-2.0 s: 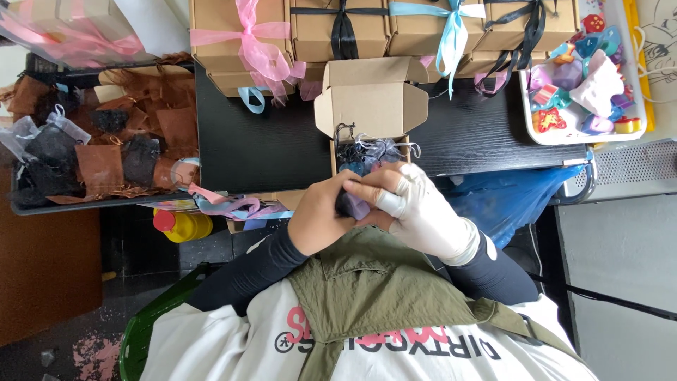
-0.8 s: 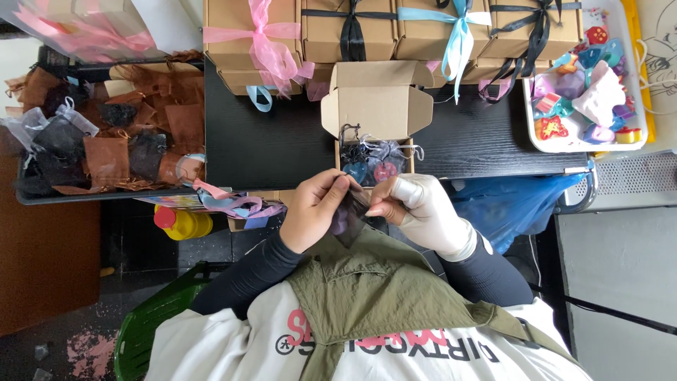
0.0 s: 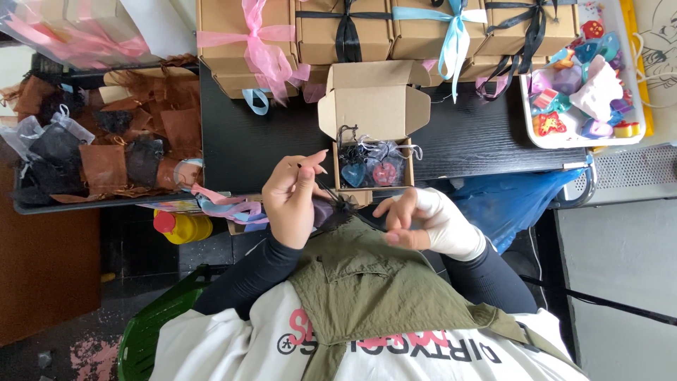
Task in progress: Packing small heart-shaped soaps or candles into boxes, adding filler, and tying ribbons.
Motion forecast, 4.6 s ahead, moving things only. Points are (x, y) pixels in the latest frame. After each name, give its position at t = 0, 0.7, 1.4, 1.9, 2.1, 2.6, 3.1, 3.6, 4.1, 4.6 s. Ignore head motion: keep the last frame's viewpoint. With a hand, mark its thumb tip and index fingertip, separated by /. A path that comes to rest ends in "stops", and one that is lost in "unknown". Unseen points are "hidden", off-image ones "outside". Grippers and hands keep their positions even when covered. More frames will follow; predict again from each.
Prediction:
purple heart-shaped soap: (319, 215) (392, 170) (393, 162) (394, 157) (394, 155) (396, 161) (396, 161) (390, 173) (392, 174) hidden
black organza drawstring pouch: (330, 211) (398, 168) (377, 154) (385, 154) (390, 154) (390, 160) (388, 162) (384, 171) (384, 172) hidden
small kraft cardboard box: (373, 155) (373, 155) (373, 155) (373, 155) (373, 155) (373, 155) (373, 155) (373, 180) (370, 182) (373, 188)
left hand: (310, 168)/(323, 155) (358, 176)/(343, 151) (365, 187)/(360, 183) (370, 180)/(369, 169) (374, 165)/(370, 148) (373, 171)/(369, 158) (363, 201)/(308, 139) (361, 214)/(309, 140) (355, 213)/(327, 154) (348, 200)/(329, 153)
right hand: (388, 242)/(410, 229) (398, 175)/(399, 157) (388, 166)/(386, 151) (397, 160)/(409, 136) (401, 164)/(422, 133) (387, 195)/(386, 177) (427, 165)/(441, 140) (431, 176)/(421, 138) (401, 236)/(414, 140) (389, 232)/(407, 161)

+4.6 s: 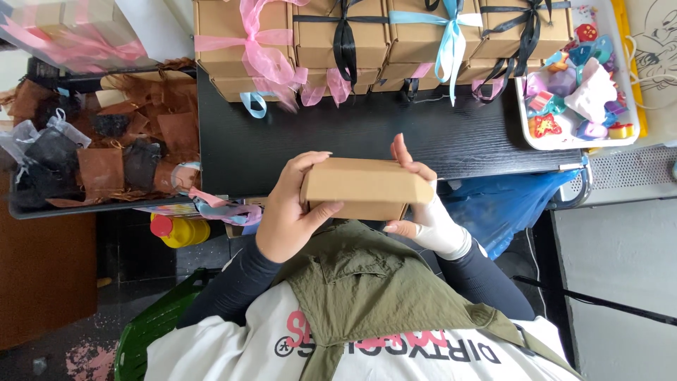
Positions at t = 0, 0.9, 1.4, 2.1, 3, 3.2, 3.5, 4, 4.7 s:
small kraft cardboard box: (365, 189) (368, 188) (357, 199) (351, 165) (364, 132) stops
pink satin ribbon: (207, 198) (207, 198) (207, 198) (207, 198) (212, 204) (212, 202) (205, 198) (175, 220) (257, 163)
left hand: (342, 202)/(322, 156) (352, 213)/(330, 157) (340, 207)/(316, 152) (331, 190)/(351, 179) (200, 206)/(198, 193) (204, 204)/(198, 183) (196, 194)/(190, 194) (155, 225)/(146, 229) (260, 201)/(231, 182)
right hand: (383, 233)/(400, 162) (400, 190)/(421, 135) (377, 212)/(419, 136) (380, 191)/(357, 178) (369, 172)/(374, 147) (369, 172)/(373, 146) (369, 174)/(372, 147) (347, 180)/(351, 153) (285, 158)/(277, 171)

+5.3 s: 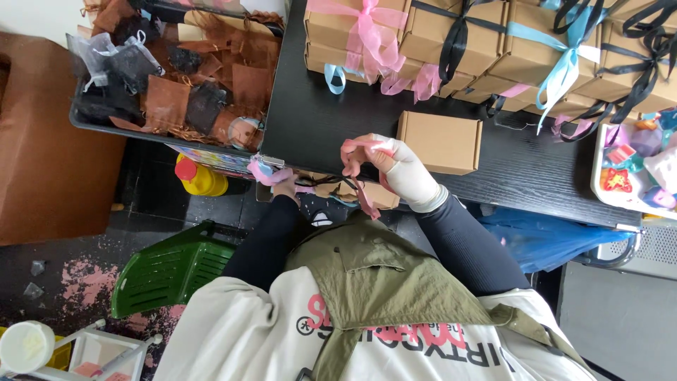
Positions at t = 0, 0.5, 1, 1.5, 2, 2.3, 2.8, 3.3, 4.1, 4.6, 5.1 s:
pink satin ribbon: (354, 159) (353, 154) (384, 146) (327, 154) (344, 174) (417, 157) (435, 163) (418, 166) (418, 170) (402, 187) (448, 172)
black satin ribbon: (330, 181) (317, 184) (312, 193) (301, 198) (308, 182) (365, 209) (366, 202) (364, 199) (302, 224) (219, 158) (114, 155)
light blue satin ribbon: hidden hidden (301, 200) (301, 205) (319, 197) (356, 172) (356, 173) (347, 173) (346, 181) (349, 183) (371, 150)
left hand: (298, 201)/(298, 175) (280, 190)/(277, 186) (288, 200)/(297, 190) (284, 186)/(293, 186) (284, 181)/(300, 183) (287, 183)/(297, 189) (276, 186)/(279, 189) (294, 205)/(278, 196) (216, 193)/(218, 208) (131, 214)/(141, 236) (134, 212)/(139, 226)
right hand: (367, 150)/(346, 151) (366, 149)/(344, 149) (414, 134)/(387, 132) (327, 179)/(316, 144) (342, 199)/(335, 183) (413, 180)/(401, 164) (420, 171)/(409, 152) (402, 174)/(396, 171) (396, 183)/(398, 176) (387, 214)/(400, 194) (420, 163)/(414, 148)

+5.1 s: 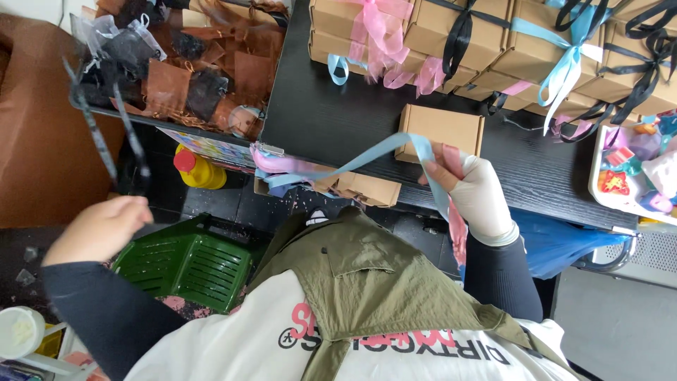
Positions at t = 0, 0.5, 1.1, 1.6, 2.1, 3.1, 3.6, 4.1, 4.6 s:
pink satin ribbon: (454, 175) (459, 160) (461, 159) (385, 190) (319, 222) (367, 212) (375, 213) (374, 204) (387, 195)
black satin ribbon: (122, 148) (308, 144) (160, 232) (320, 141) (285, 219) (301, 175) (309, 179) (308, 175) (315, 178)
light blue satin ribbon: (381, 149) (382, 170) (313, 187) stops
left hand: (138, 205)/(142, 220) (296, 240)/(299, 244) (39, 309)/(52, 303) (301, 251)/(300, 259) (230, 200)/(241, 209) (247, 140)/(244, 140) (258, 142)/(254, 140) (251, 147)/(252, 147) (250, 151)/(247, 147)
right hand: (426, 166)/(420, 151) (425, 169)/(428, 147) (432, 162)/(434, 146) (365, 217)/(358, 193) (316, 256)/(302, 249) (359, 223)/(357, 227) (373, 226)/(368, 231) (376, 203)/(370, 206) (390, 197)/(385, 190)

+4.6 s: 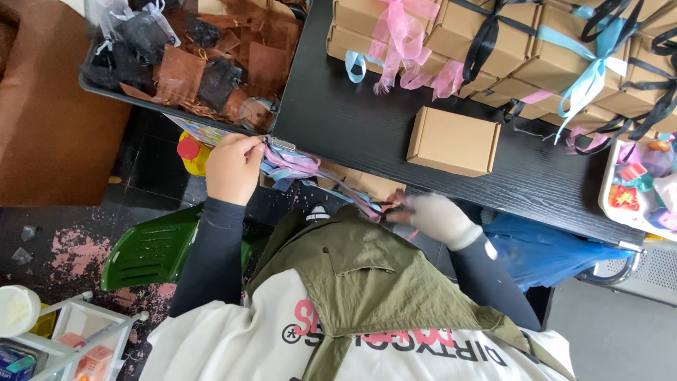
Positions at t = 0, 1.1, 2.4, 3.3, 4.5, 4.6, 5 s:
small kraft cardboard box: (453, 142) (453, 142) (453, 142) (459, 141) (380, 160) (383, 155) (408, 158)
pink satin ribbon: (397, 199) (439, 200) (444, 198) (381, 202) (418, 195) (433, 186) (461, 170)
left hand: (262, 146)/(259, 142) (386, 187)/(388, 182) (352, 192)/(357, 179) (359, 203)/(390, 174) (355, 133)/(383, 138) (365, 126)/(388, 121) (398, 146)/(377, 103)
right hand: (400, 201)/(395, 194) (474, 205)/(483, 224) (539, 213)/(522, 232) (455, 182)/(479, 121) (430, 197)/(417, 207) (458, 190)/(443, 200) (477, 165)/(462, 177)

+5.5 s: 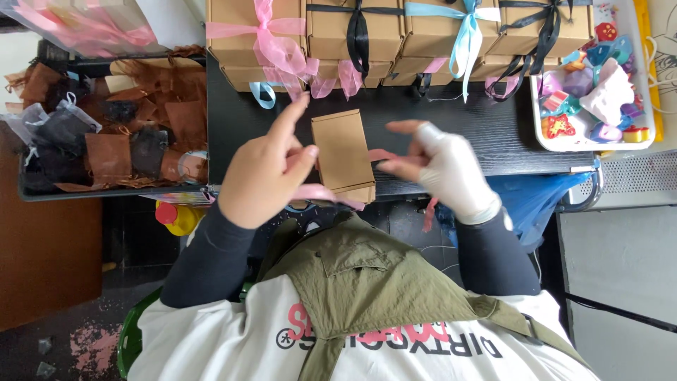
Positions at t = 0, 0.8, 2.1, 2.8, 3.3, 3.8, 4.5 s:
small kraft cardboard box: (343, 151) (342, 154) (338, 160) (356, 161) (360, 160) (361, 160) (381, 161)
pink satin ribbon: (381, 156) (376, 154) (414, 165) (362, 179) (353, 183) (355, 161) (368, 158)
left hand: (313, 154)/(302, 94) (355, 202)/(354, 111) (345, 208)/(370, 149) (391, 184)/(384, 140) (371, 165)/(373, 133) (346, 158)/(350, 110) (367, 163)/(361, 113)
right hand: (385, 162)/(398, 123) (394, 159)/(400, 151) (484, 161)/(484, 142) (311, 267)/(312, 267) (376, 135)/(382, 128) (367, 132)/(368, 111) (379, 141)/(401, 128)

